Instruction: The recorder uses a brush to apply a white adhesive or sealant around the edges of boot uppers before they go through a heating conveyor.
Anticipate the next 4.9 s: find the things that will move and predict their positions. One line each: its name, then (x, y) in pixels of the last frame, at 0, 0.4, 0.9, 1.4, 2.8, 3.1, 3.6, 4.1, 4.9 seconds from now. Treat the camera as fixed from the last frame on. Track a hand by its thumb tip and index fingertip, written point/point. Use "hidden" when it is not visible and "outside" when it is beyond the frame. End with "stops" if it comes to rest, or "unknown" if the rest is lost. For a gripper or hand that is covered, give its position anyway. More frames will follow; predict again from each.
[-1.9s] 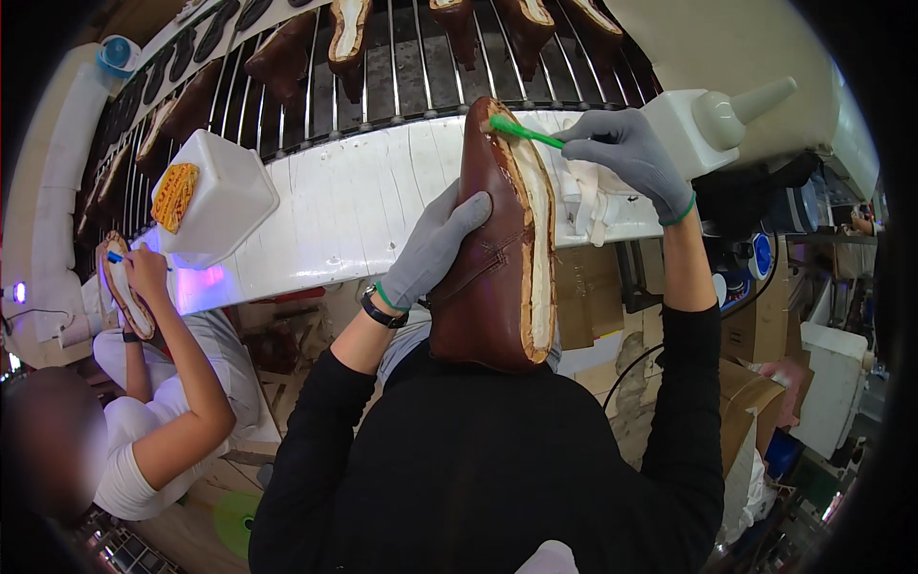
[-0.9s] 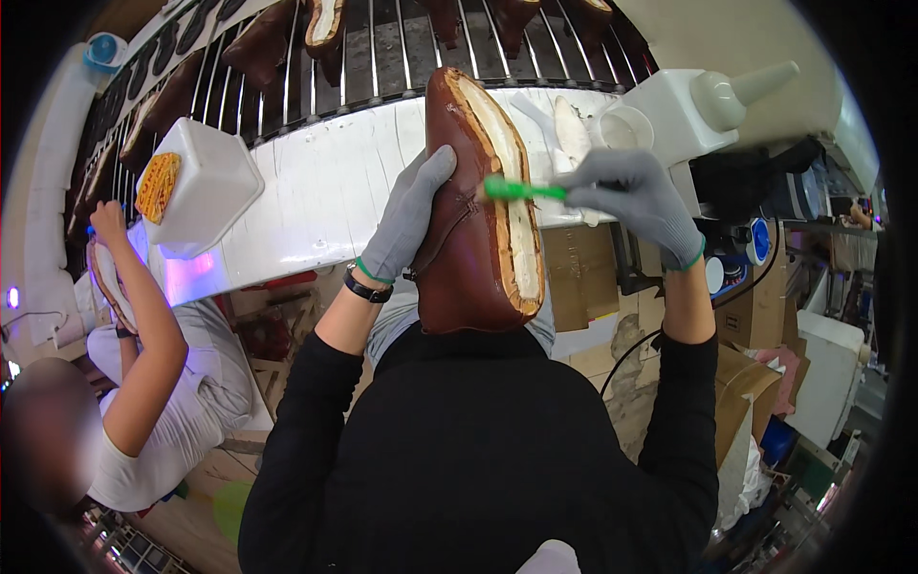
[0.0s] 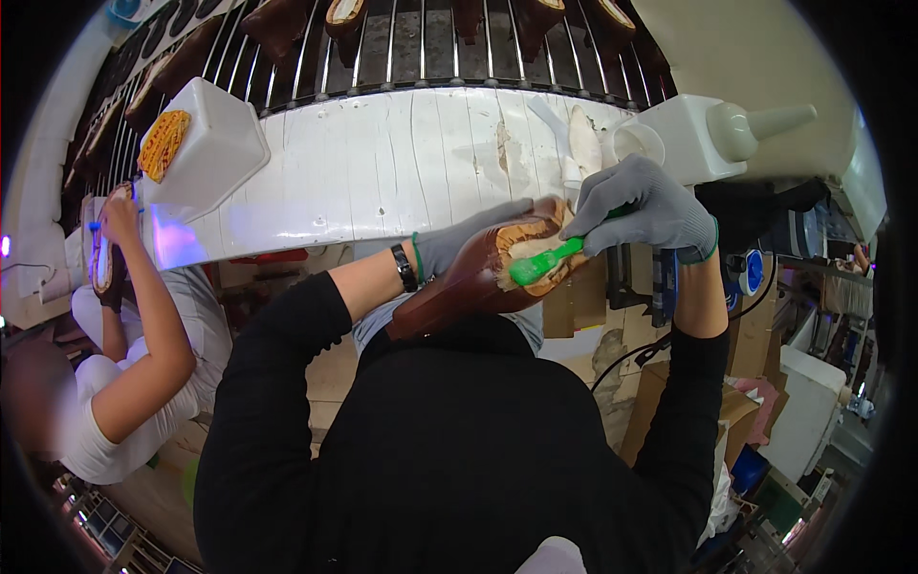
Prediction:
green brush: (546, 258) (545, 244) (548, 242) (557, 250) (542, 204) (546, 175) (516, 148) (457, 93) (463, 104)
brown leather boot upper: (488, 270) (490, 279) (478, 252) (480, 225) (431, 168) (430, 163) (361, 103) (165, 4) (196, 53)
left hand: (530, 216)/(556, 217) (550, 328)/(568, 305) (513, 207)/(545, 199) (492, 138)/(508, 154) (412, 157)/(398, 123) (424, 238)/(408, 177) (350, 137)/(323, 128) (158, 29)/(160, 31) (199, 95)/(184, 98)
right hand: (588, 258)/(572, 231) (582, 235)/(566, 217) (591, 248)/(578, 218) (596, 248)/(586, 228) (555, 220)/(547, 226) (553, 192)/(536, 193) (522, 158)/(503, 161) (469, 118)/(462, 117) (472, 129)/(467, 128)

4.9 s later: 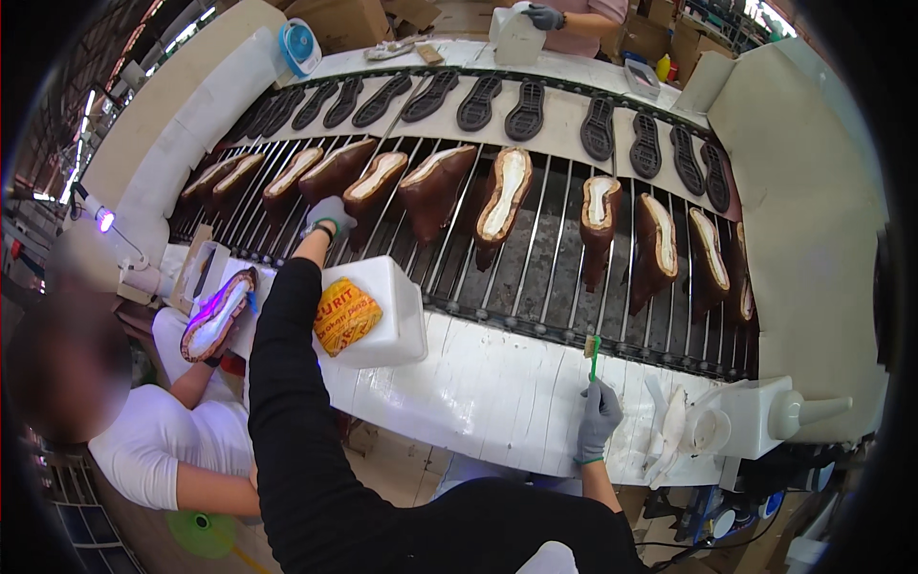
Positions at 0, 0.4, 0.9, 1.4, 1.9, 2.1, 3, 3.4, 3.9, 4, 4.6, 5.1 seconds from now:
green brush: (594, 360) (592, 358) (583, 356) (577, 350) (638, 372) (719, 429) (707, 432) (715, 432) (600, 497) (609, 485) (649, 419) (656, 410)
brown leather boot upper: (501, 202) (501, 202) (501, 202) (493, 201) (539, 387) (543, 387) (526, 425) (561, 458) (576, 471) (577, 471) (585, 477) (586, 479)
left hand: (356, 223)/(339, 213) (370, 157)/(355, 155) (506, 230)/(450, 197) (497, 230)/(481, 195) (549, 458)/(571, 437) (562, 403)/(536, 344) (559, 454)/(544, 417) (572, 474)/(564, 438) (584, 478)/(574, 450) (583, 478)/(573, 452) (593, 482)/(581, 471) (593, 480)/(584, 470)
right hand: (594, 386)/(590, 382) (593, 385)/(592, 378) (586, 386)/(585, 378) (580, 378)/(581, 368) (633, 397)/(629, 384) (711, 457)/(714, 443) (706, 453)/(700, 451) (708, 451)/(703, 437) (614, 513)/(618, 498) (619, 503)/(623, 488) (654, 448)/(656, 435) (660, 438)/(662, 426)

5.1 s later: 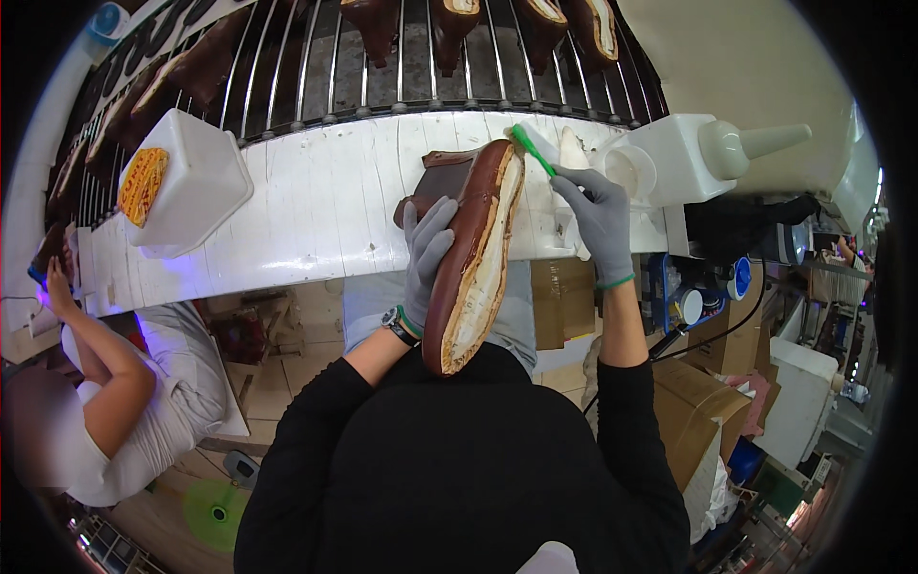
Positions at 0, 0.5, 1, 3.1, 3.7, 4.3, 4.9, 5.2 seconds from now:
green brush: (534, 152) (503, 258) (495, 271) (630, 189) (613, 188) (557, 211) (517, 101) (522, 137)
brown leather boot upper: (472, 255) (469, 254) (465, 253) (438, 181) (443, 252) (472, 240) stops
left hand: (482, 256)/(448, 233) (483, 256)/(447, 225) (476, 248)/(449, 204) (394, 154)/(428, 156) (403, 202)/(465, 214) (428, 186)/(463, 191) (474, 212)/(468, 180) (468, 206)/(473, 182)
right hand: (554, 184)/(552, 172) (537, 285)/(530, 266) (529, 297)/(520, 272) (635, 219)/(642, 205) (625, 209)/(629, 204) (588, 236)/(579, 217) (560, 143)/(554, 121) (575, 164)/(560, 143)

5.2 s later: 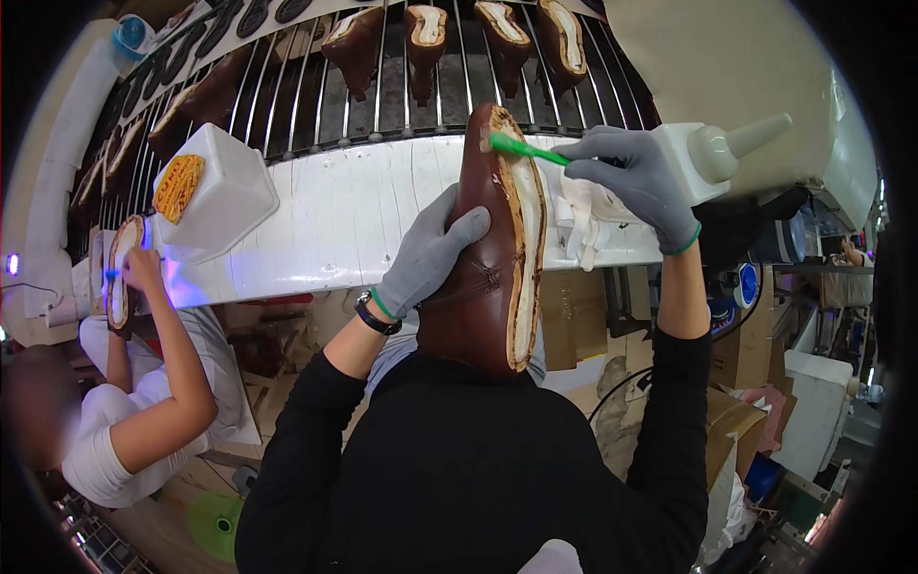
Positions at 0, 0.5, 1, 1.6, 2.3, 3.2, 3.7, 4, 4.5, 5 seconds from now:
green brush: (528, 151) (530, 316) (527, 293) (519, 301) (526, 292) (565, 271) (557, 209) (541, 177) (538, 188) (544, 192)
brown leather boot upper: (491, 247) (477, 245) (477, 251) (481, 310) (474, 321) (459, 267) (408, 213) (390, 193) (319, 167) (230, 37)
left hand: (482, 210)/(487, 194) (453, 193)/(472, 191) (455, 186)/(476, 194) (506, 230)/(534, 245) (536, 334)/(549, 298) (466, 189)/(479, 203) (414, 283)/(378, 218) (381, 268)/(352, 211) (311, 196)/(289, 196) (241, 55)/(214, 62)
right hand: (574, 172)/(560, 155) (580, 303)/(564, 284) (574, 291)/(560, 274) (566, 294)/(547, 272) (567, 279)/(546, 258) (601, 269)/(585, 250) (573, 227)/(563, 232) (548, 189)/(527, 189) (548, 200)/(530, 202) (556, 207)/(537, 206)

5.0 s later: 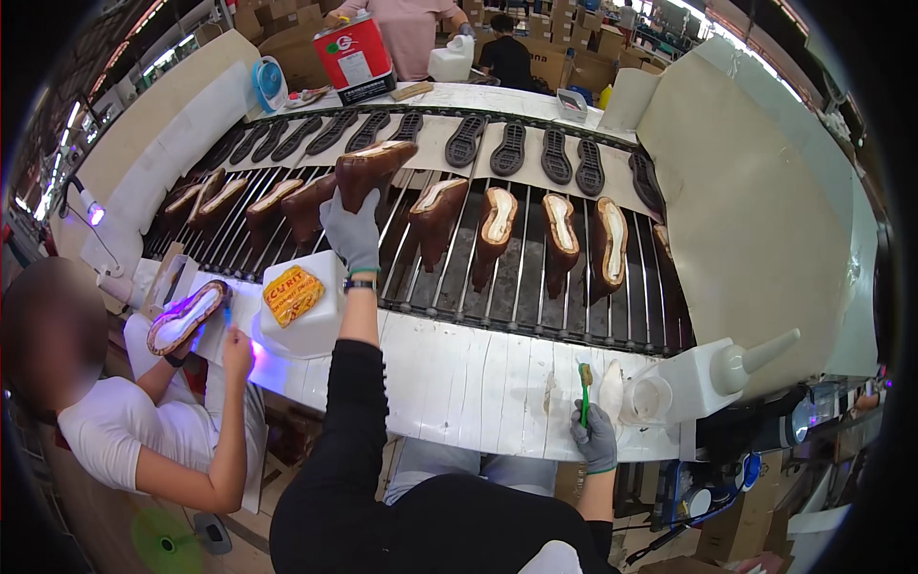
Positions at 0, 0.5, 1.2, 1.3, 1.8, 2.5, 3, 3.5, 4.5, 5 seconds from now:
green brush: (585, 397) (591, 399) (597, 401) (596, 402) (596, 402) (616, 409) (624, 401) stops
brown leather boot upper: (369, 172) (373, 218) (364, 217) stops
brown leather boot upper: (496, 228) (496, 228) (486, 225) (484, 224) (476, 216) (484, 225) (484, 225) (489, 223) (474, 372) (446, 381)
left hand: (375, 198)/(351, 190) (371, 250)/(352, 241) (488, 265)/(459, 237) (487, 263)/(461, 240) (480, 251)/(458, 236) (470, 340)/(468, 323) (433, 396)/(427, 374) (430, 395)/(425, 379) (422, 382)/(449, 355) (475, 402)/(453, 372)
right hand: (592, 407)/(577, 404) (596, 414)/(580, 410) (591, 414)/(572, 414) (590, 416)/(572, 415) (588, 413)/(570, 414) (595, 401)/(586, 396) (476, 274)/(488, 264) (468, 237)/(513, 210) (503, 404)/(520, 335) (602, 429)/(603, 418)

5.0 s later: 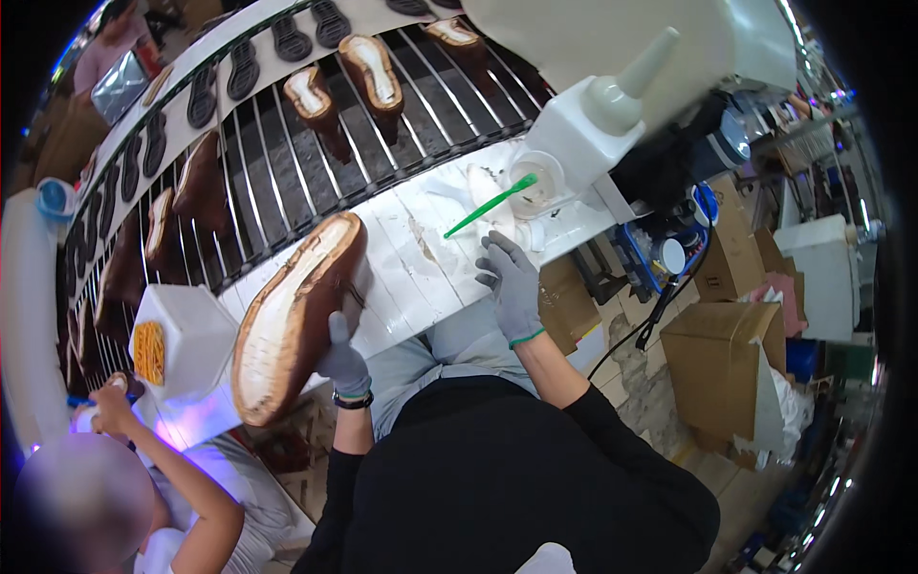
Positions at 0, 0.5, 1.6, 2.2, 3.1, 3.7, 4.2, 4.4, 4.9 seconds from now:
green brush: (491, 205) (491, 205) (535, 194) (543, 199) (413, 316) (411, 242) (405, 235) (417, 307) (398, 284)
brown leather boot upper: (298, 316) (324, 341) (334, 336) (357, 336) (411, 322) (396, 329) (394, 329) (400, 327) (391, 331)
left hand: (337, 313)/(301, 301) (388, 315)/(342, 290) (365, 353)/(335, 326) (354, 358)/(345, 334) (410, 328)/(381, 303) (416, 325)/(372, 329) (417, 322)/(361, 329) (421, 326)/(365, 326) (412, 320)/(352, 316)
right hand: (494, 245)/(490, 233) (468, 217)/(459, 211) (553, 210)/(553, 204) (557, 212)/(551, 212) (448, 324)/(437, 310) (445, 254)/(445, 250) (439, 245)/(437, 243) (455, 313)/(446, 302) (440, 303)/(429, 293)

